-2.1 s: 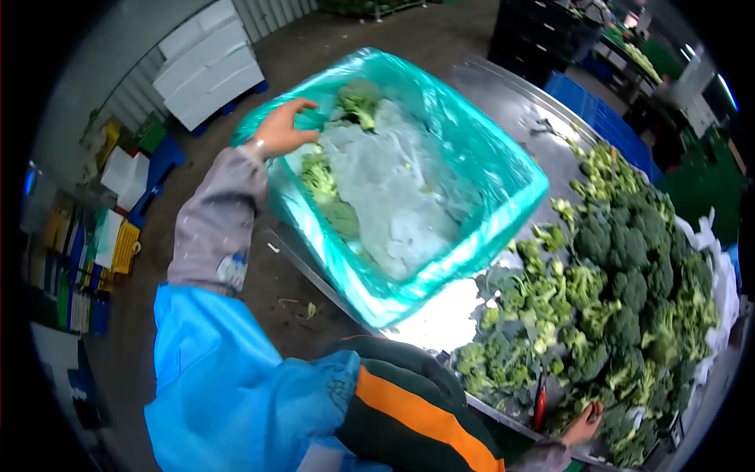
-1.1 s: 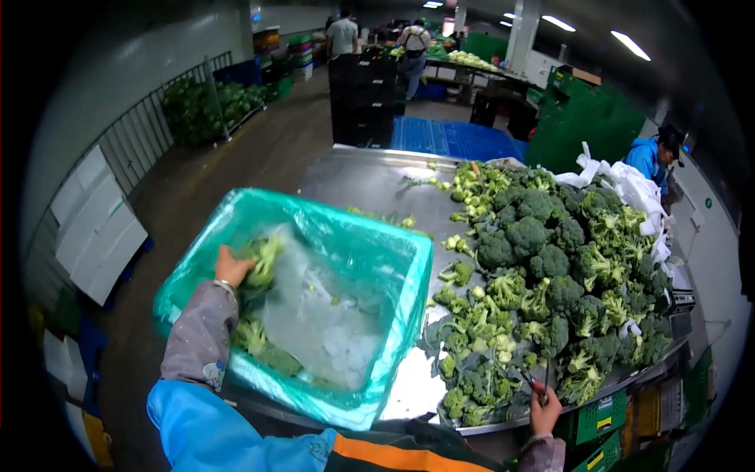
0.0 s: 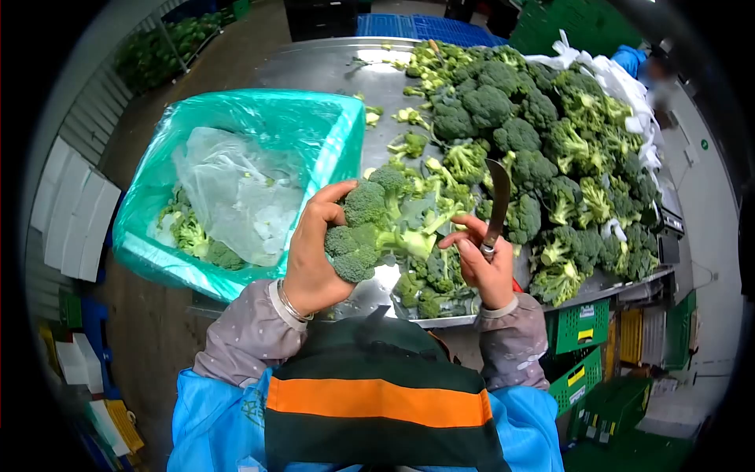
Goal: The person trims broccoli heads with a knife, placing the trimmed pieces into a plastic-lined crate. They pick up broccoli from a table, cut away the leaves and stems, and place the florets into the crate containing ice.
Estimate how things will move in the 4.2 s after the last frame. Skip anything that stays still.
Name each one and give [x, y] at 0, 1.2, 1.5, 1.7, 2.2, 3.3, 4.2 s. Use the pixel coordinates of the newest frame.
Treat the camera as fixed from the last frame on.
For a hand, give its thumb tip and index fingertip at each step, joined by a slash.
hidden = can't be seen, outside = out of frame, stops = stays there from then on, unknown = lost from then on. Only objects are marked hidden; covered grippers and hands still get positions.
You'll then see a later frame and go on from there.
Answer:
curved knife: [498, 206] [543, 216] [521, 218] [502, 223] [571, 49] [509, 278] [497, 274]
broccoli head: [375, 227] [468, 254] [456, 255] [437, 240] [546, 75] hidden hidden
left hand: [373, 249]/[343, 219] [444, 258]/[430, 224] [433, 259]/[414, 233] [416, 246]/[393, 224] [357, 255]/[353, 230] [170, 193]/[178, 148] [199, 235]/[199, 212]
right hand: [460, 245]/[457, 220] [502, 243]/[523, 256] [504, 221]/[521, 233] [484, 251]/[488, 212] [557, 71]/[567, 66] [507, 287]/[509, 283] [488, 300]/[489, 299]

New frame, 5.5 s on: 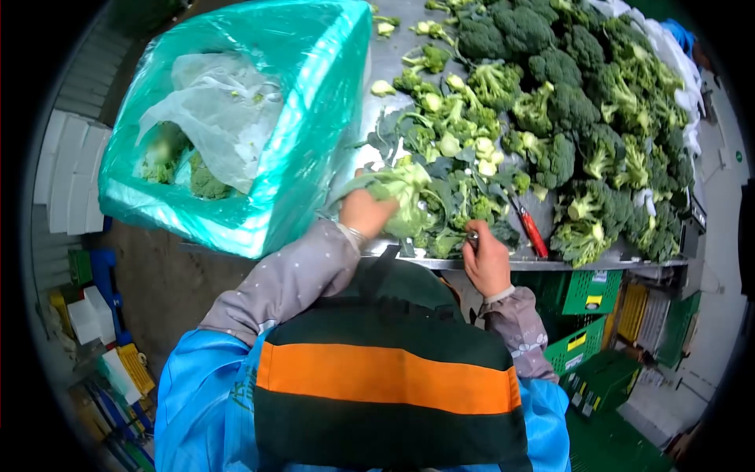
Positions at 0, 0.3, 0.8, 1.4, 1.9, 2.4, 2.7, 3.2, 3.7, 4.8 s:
curved knife: [470, 227] [440, 205] [421, 176] [464, 217] [466, 229] [493, 162] [490, 135] [604, 129] [643, 163] [613, 258]
large leafy broccoli head: [400, 196] [402, 196] [400, 195] [404, 185] [405, 183] [417, 185] [433, 200] [554, 135] [631, 137] [631, 138]
left hand: [396, 200]/[376, 173] [391, 196]/[374, 175] [392, 199]/[381, 179] [386, 198]/[389, 145] [381, 189]/[391, 150] [396, 169]/[397, 164] [393, 147]/[409, 161] [413, 194]/[413, 178] [390, 234]/[396, 200] [147, 101]/[153, 97]
right hand: [467, 244]/[470, 228] [448, 228]/[451, 214] [442, 204]/[442, 195] [481, 232]/[480, 222] [475, 245]/[476, 230] [471, 215]/[486, 167] [470, 182]/[468, 175] [590, 151]/[578, 158] [632, 158]/[641, 160] [603, 257]/[624, 257]

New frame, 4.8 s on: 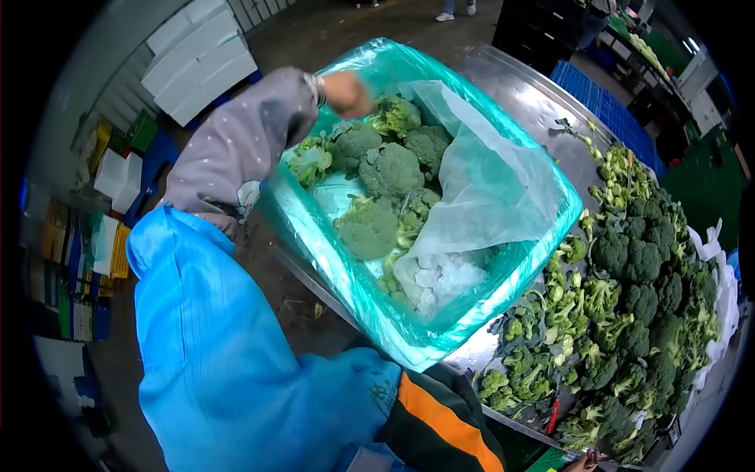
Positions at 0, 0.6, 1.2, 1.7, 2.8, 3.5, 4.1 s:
curved knife: [593, 452] [581, 447] [643, 345] [591, 358] [577, 383] [612, 363] [702, 350]
leafy broccoli head: [310, 160] [333, 145] [573, 294] [536, 379] [544, 367] [570, 362] [692, 341]
left hand: [362, 114]/[365, 112] [318, 145]/[318, 137] [592, 258]/[579, 244] [540, 392]/[544, 354] [524, 393]/[539, 337] [558, 393]/[574, 334] [517, 409]/[529, 386]
right hand: [588, 449]/[601, 454] [567, 442]/[573, 443] [609, 381]/[612, 342] [555, 387]/[562, 369] [558, 404]/[563, 394] [575, 374]/[582, 364] [687, 356]/[695, 357]

